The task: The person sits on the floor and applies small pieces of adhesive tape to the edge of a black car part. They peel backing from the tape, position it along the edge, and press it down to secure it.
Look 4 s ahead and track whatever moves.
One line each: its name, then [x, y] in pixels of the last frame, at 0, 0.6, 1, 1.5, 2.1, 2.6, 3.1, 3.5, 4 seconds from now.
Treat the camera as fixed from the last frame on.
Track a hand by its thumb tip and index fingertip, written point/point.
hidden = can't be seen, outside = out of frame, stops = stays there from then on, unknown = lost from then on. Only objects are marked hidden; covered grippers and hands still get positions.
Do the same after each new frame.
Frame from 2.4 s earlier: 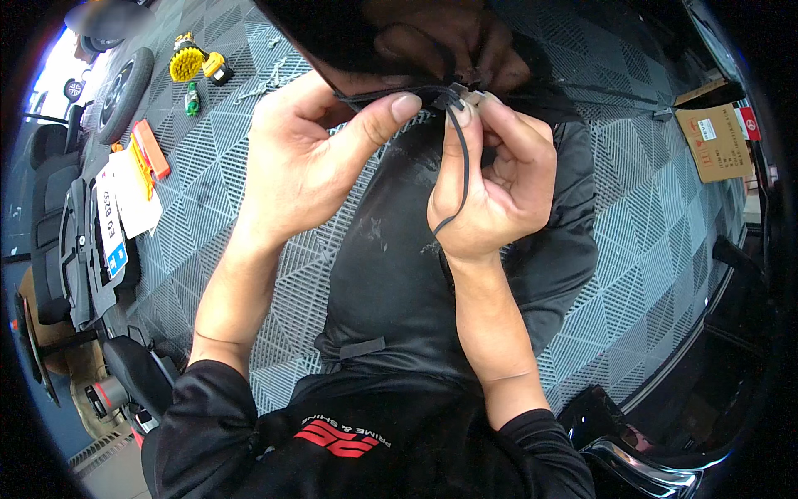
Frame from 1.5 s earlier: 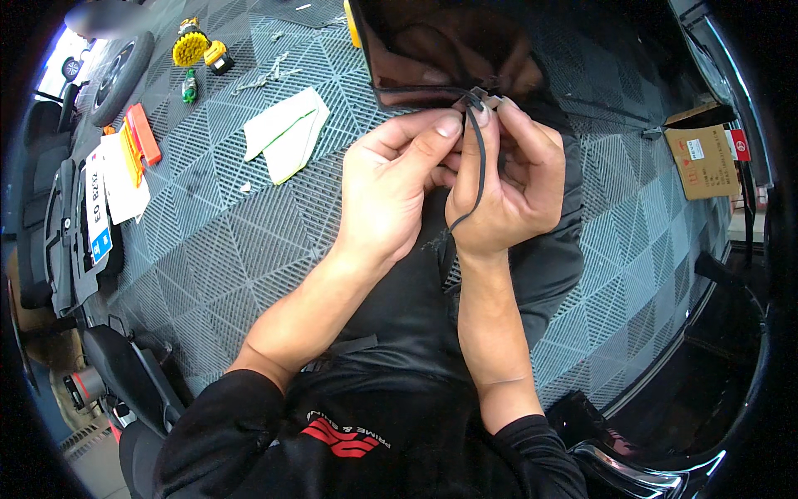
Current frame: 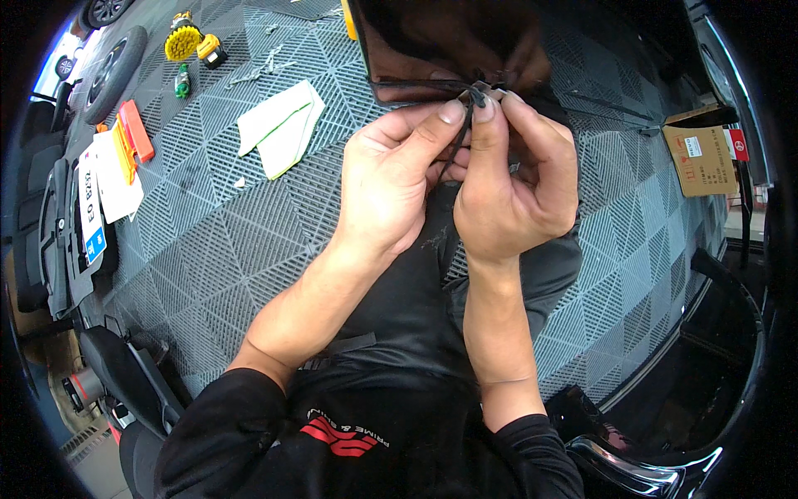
small metal razor blade: [483, 95] [490, 100] [485, 111] [509, 198] [431, 203] [366, 115] [375, 79] [376, 128] [435, 137]
glossy black car panel: [499, 40] [509, 41] [507, 43] [540, 50] [540, 50] [540, 50] [534, 42] [523, 29] [523, 29]
left hand: [448, 103]/[467, 102] [456, 108]/[472, 105] [450, 118]/[468, 109] [408, 208]/[400, 163] [411, 244]/[415, 191] [339, 126]/[349, 95] [336, 73]/[369, 47] [326, 120]/[349, 92] [403, 142]/[405, 117]
right hand: [483, 104]/[504, 96] [492, 111]/[519, 101] [486, 121]/[504, 114] [501, 210]/[531, 207] [410, 211]/[431, 213] [485, 184]/[504, 167] unknown

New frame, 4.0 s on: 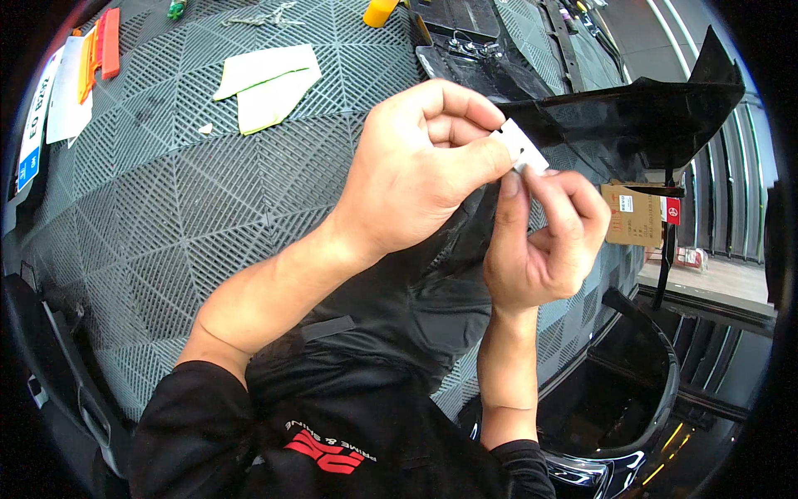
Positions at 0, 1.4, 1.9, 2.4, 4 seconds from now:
small metal razor blade: [521, 148] [557, 107] [548, 107] [554, 107] [479, 148]
left hand: [506, 144]/[494, 123] [557, 83]/[563, 81] [550, 88]/[556, 85] [546, 85]/[552, 84] [471, 163]/[466, 120]
right hand: [500, 175]/[528, 167] [551, 131]/[573, 124] [542, 131]/[561, 124] [547, 129]/[567, 122] [465, 173]/[489, 174]

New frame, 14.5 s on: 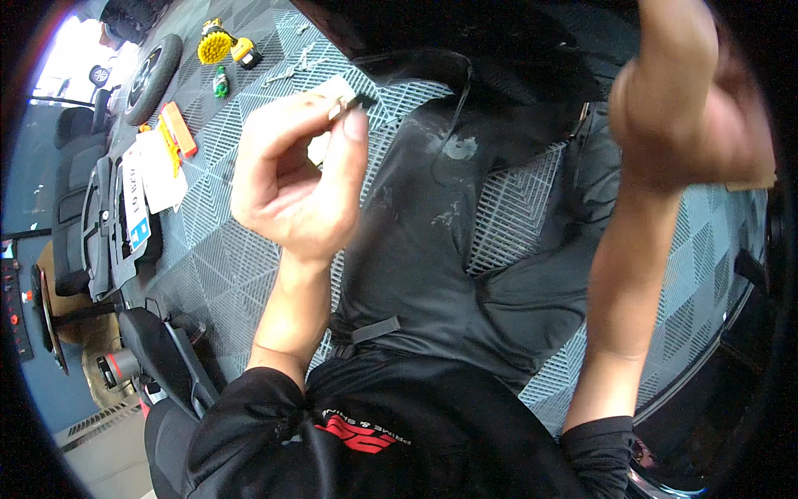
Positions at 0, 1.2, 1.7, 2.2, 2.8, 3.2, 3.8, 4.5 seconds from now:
small metal razor blade: [353, 106] hidden [506, 93] [467, 73] [473, 73] [474, 73] [464, 72] [464, 70]
glossy black car panel: [511, 37] [511, 37] [511, 37] [497, 41] [489, 34] [486, 37] [483, 39] [483, 30]
thin black strip of tape: [456, 115] [461, 82] [414, 113] [363, 153] [403, 187] [403, 187] [403, 187] hidden
left hand: [358, 120]/[330, 106] [474, 93]/[452, 85] [385, 107]/[361, 107] [319, 116]/[299, 118] [319, 91]/[292, 68] [338, 78]/[308, 53] [313, 96]/[291, 75] [426, 93]/[442, 80]

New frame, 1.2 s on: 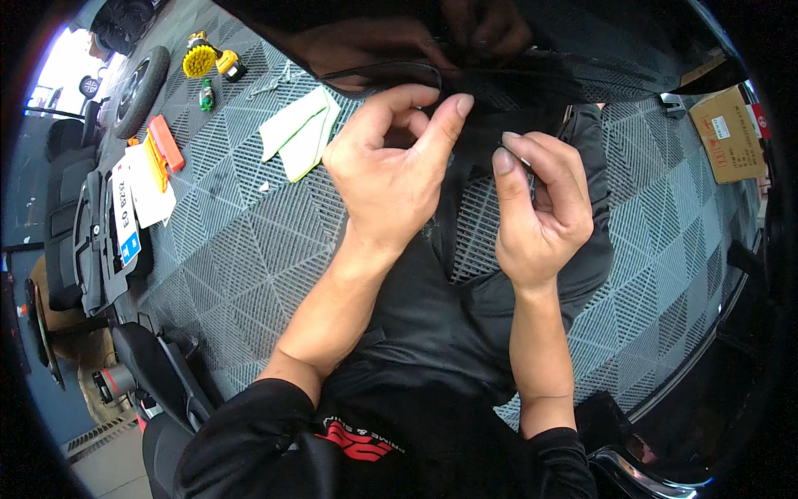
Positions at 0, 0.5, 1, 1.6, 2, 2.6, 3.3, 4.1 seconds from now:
small metal razor blade: hidden [483, 100] [442, 81] [449, 81] [451, 81] [440, 80] [440, 79] [454, 76]
glossy black car panel: [493, 37] [493, 37] [473, 47] [465, 40] [462, 43] [458, 46] [458, 36] [465, 30]
thin black strip of tape: [439, 90] [391, 124] [340, 166] [383, 199] [383, 199] [383, 199] hidden hidden
left hand: [452, 101]/[430, 94] [359, 120]/[336, 121] [293, 132]/[275, 134] [296, 105]/[269, 82] [313, 92]/[284, 68] [290, 110]/[267, 90] [401, 103]/[419, 89] [424, 88]/[435, 86]
right hand: [500, 157]/[510, 137] [473, 122]/[486, 98] [436, 103]/[453, 81] [439, 102]/[460, 84] [443, 96]/[463, 87] [435, 89]/[458, 79] [437, 90]/[460, 79] [453, 84]/[482, 66]

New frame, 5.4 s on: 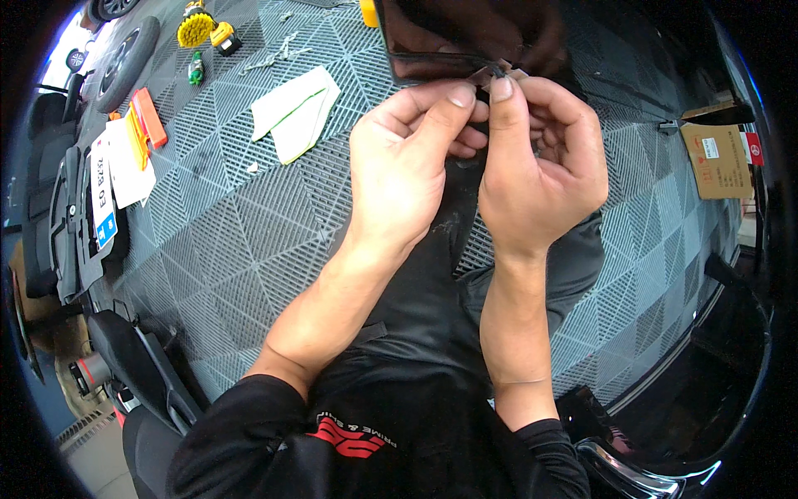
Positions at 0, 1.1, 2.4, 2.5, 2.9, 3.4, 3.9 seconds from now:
small metal razor blade: [496, 75] [499, 74] [487, 70] [486, 70] [481, 66] [470, 66] [447, 66]
left hand: [457, 90]/[467, 86] [365, 64]/[353, 38] [368, 61]/[359, 34] [368, 61]/[360, 35] [377, 59]/[366, 34] [371, 61]/[363, 35] [372, 64]/[361, 37]
right hand: [499, 80]/[518, 78] [504, 72]/[515, 75] [496, 68]/[505, 64] [493, 68]/[503, 65] [485, 64]/[498, 60] [482, 62]/[495, 57] [469, 65]/[480, 56]

